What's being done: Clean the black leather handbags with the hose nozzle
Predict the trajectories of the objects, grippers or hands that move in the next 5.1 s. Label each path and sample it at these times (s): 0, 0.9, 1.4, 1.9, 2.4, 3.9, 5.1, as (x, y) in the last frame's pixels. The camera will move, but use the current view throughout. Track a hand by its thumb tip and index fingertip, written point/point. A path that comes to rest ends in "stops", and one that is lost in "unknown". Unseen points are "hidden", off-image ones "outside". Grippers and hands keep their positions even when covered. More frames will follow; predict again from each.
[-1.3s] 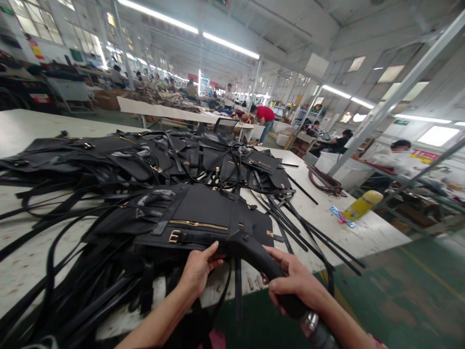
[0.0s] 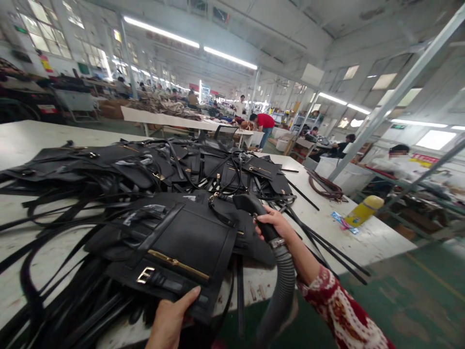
black hose nozzle: (258, 213) (195, 223) (198, 218) (168, 259) (130, 282) (198, 328) (159, 297)
black handbag panel with gold zipper and buckle: (174, 252) (176, 267) (165, 268) (148, 278) (137, 284) (187, 255) (197, 247)
left hand: (200, 287)/(199, 289) (169, 298)/(169, 303) (149, 296)/(156, 294) (112, 311)/(119, 302) (128, 304)/(128, 297) (158, 273)/(167, 277) (171, 262)/(176, 268)
right hand: (259, 223)/(257, 215) (192, 222)/(193, 217) (200, 223)/(199, 215) (164, 282)/(166, 240) (122, 326)/(134, 264) outside/(200, 306) outside/(168, 286)

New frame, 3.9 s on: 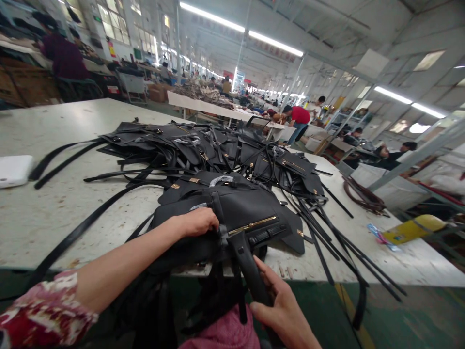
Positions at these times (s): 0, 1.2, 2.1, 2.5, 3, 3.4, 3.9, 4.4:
black hose nozzle: (251, 271) (219, 243) (259, 271) (250, 253) (245, 235) (227, 226) (225, 224) (250, 229)
black handbag panel with gold zipper and buckle: (232, 221) (241, 217) (232, 215) stops
left hand: (211, 228)/(217, 233) (221, 223)/(224, 229) (203, 237)/(209, 233) (203, 243)/(212, 241) (205, 246)/(213, 246) (200, 246)/(210, 243) (198, 247)/(209, 245) (204, 211)/(207, 209)
right hand: (254, 308)/(251, 258) (221, 276)/(222, 238) (267, 313)/(258, 264) (254, 282)/(247, 241) (248, 258)/(243, 222) (227, 243)/(226, 214) (226, 241)/(225, 213) (246, 245)/(251, 218)

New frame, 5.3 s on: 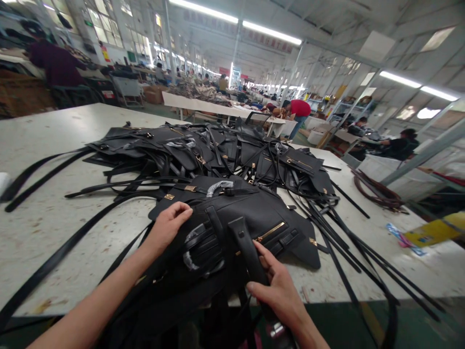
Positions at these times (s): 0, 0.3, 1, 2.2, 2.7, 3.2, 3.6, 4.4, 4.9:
black hose nozzle: (248, 254) (245, 258) (228, 258) (236, 247) (235, 242) (236, 241) (235, 247) (232, 253) (213, 230)
black handbag panel with gold zipper and buckle: (232, 235) (231, 236) (231, 239) (230, 235) (230, 231) (230, 226) (227, 235) (228, 239) (224, 224)
left hand: (196, 216)/(195, 216) (203, 234)/(202, 228) (201, 231)/(203, 237) (203, 246)/(207, 244) unknown
right hand: (251, 287)/(252, 243) (247, 295)/(246, 246) (229, 286)/(228, 241) (236, 275)/(240, 237) (234, 277)/(241, 235) (236, 276)/(242, 236) (238, 278)/(241, 239) (232, 283)/(230, 238) (206, 259)/(217, 220)

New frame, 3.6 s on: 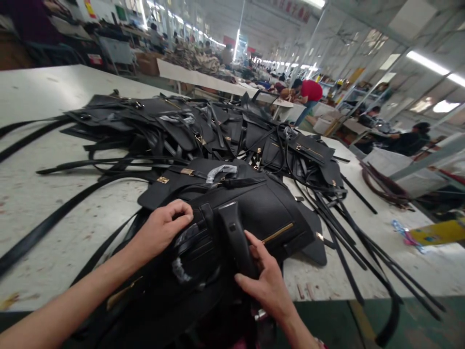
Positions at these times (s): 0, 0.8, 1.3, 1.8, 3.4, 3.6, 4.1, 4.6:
black hose nozzle: (238, 242) (236, 254) (213, 224) (250, 250) (339, 251) (321, 235) (277, 213) (353, 275)
black handbag panel with gold zipper and buckle: (229, 228) (227, 231) (226, 214) (235, 239) hidden hidden (190, 233) (276, 237)
left hand: (191, 217)/(190, 224) (186, 242)/(190, 235) (188, 227)/(187, 218) (188, 227)/(190, 210) unknown
right hand: (240, 279)/(245, 233) (237, 294)/(233, 235) (203, 261)/(218, 212) (255, 300)/(252, 233) (346, 283)/(327, 232) (327, 249)/(307, 215) (277, 224)/(275, 194) (365, 320)/(344, 249)

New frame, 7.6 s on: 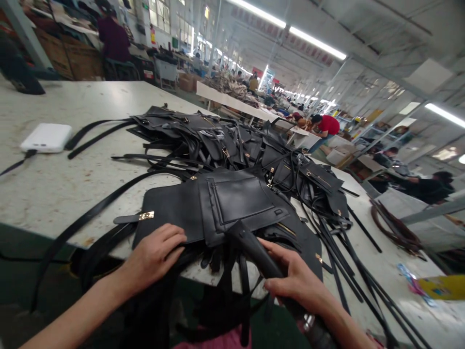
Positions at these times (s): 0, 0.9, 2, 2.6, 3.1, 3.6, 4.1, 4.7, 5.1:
black hose nozzle: (256, 253) (249, 253) (293, 218) (308, 208) (314, 208) (304, 229) (261, 283) (235, 286) (243, 271)
black handbag panel with flap and gold clasp: (207, 208) (206, 208) (204, 213) (201, 215) (197, 217) (197, 221) (197, 226) stops
left hand: (180, 249)/(188, 247) (209, 238)/(212, 238) (222, 239)/(214, 239) (220, 243)/(210, 248) (216, 247)/(206, 258) unknown
right hand: (268, 286)/(256, 240) (252, 286)/(246, 236) (296, 222)/(291, 211) (309, 215)/(303, 202) (315, 214)/(312, 209) (310, 236)/(307, 231) (277, 344)/(264, 267) outside/(236, 274) (245, 316)/(242, 256)

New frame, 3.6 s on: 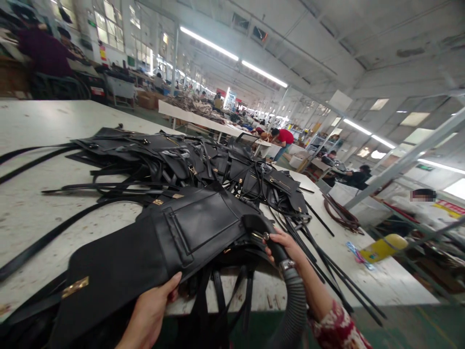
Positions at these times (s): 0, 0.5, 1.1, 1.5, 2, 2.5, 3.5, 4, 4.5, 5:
black hose nozzle: (265, 233) (227, 294) (202, 306) (209, 288) (207, 317) (203, 299) (198, 248) (176, 237) (160, 220) (150, 230)
black handbag panel with flap and gold clasp: (161, 249) (162, 254) (158, 255) (160, 255) (161, 255) (157, 254) (154, 266) (154, 271) (149, 274) (151, 276)
right hand: (269, 237)/(269, 234) (241, 346)/(230, 277) outside/(203, 293) (212, 331)/(209, 273) outside/(207, 304) (210, 335)/(201, 283) (197, 263)/(194, 242) (181, 252)/(169, 242) (156, 227)/(152, 219) (151, 241)/(146, 231)

